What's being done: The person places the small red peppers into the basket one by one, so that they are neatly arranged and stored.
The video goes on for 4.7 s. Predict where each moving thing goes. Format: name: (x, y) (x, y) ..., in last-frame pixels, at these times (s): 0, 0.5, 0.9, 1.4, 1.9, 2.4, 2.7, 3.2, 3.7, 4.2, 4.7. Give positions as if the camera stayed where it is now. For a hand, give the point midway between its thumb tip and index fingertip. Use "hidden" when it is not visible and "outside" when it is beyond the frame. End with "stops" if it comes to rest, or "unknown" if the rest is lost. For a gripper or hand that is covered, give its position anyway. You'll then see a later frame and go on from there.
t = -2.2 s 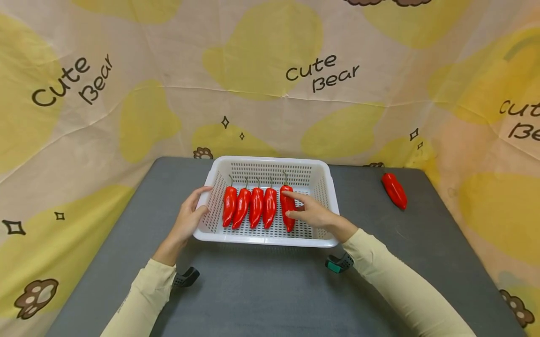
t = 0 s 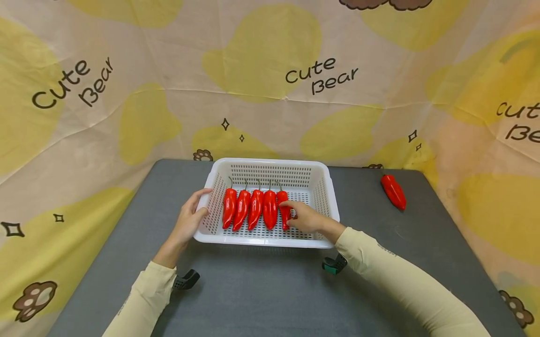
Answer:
right hand: (280, 215) (278, 210) (281, 208) (277, 212) (278, 210) (279, 207) (280, 205) (293, 195) (326, 173) (352, 166) (371, 172)

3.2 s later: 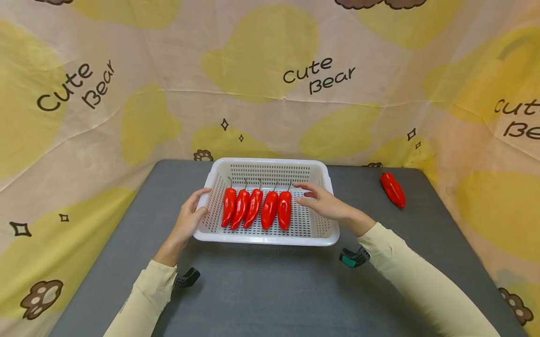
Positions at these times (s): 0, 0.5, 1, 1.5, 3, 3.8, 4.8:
small red pepper: (392, 189) (392, 189) (392, 189) (392, 189) (395, 187) (397, 188) (383, 181)
right hand: (292, 193) (324, 172) (350, 165) (370, 170) (395, 188) (391, 188) (377, 180)

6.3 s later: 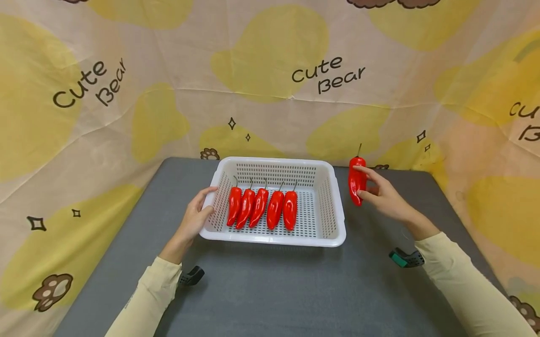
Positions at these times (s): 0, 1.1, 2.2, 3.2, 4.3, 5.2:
small red pepper: (357, 180) (330, 189) (310, 192) (300, 205) (302, 209) (301, 210)
right hand: (352, 180) (326, 190) (303, 195) (290, 207) stops

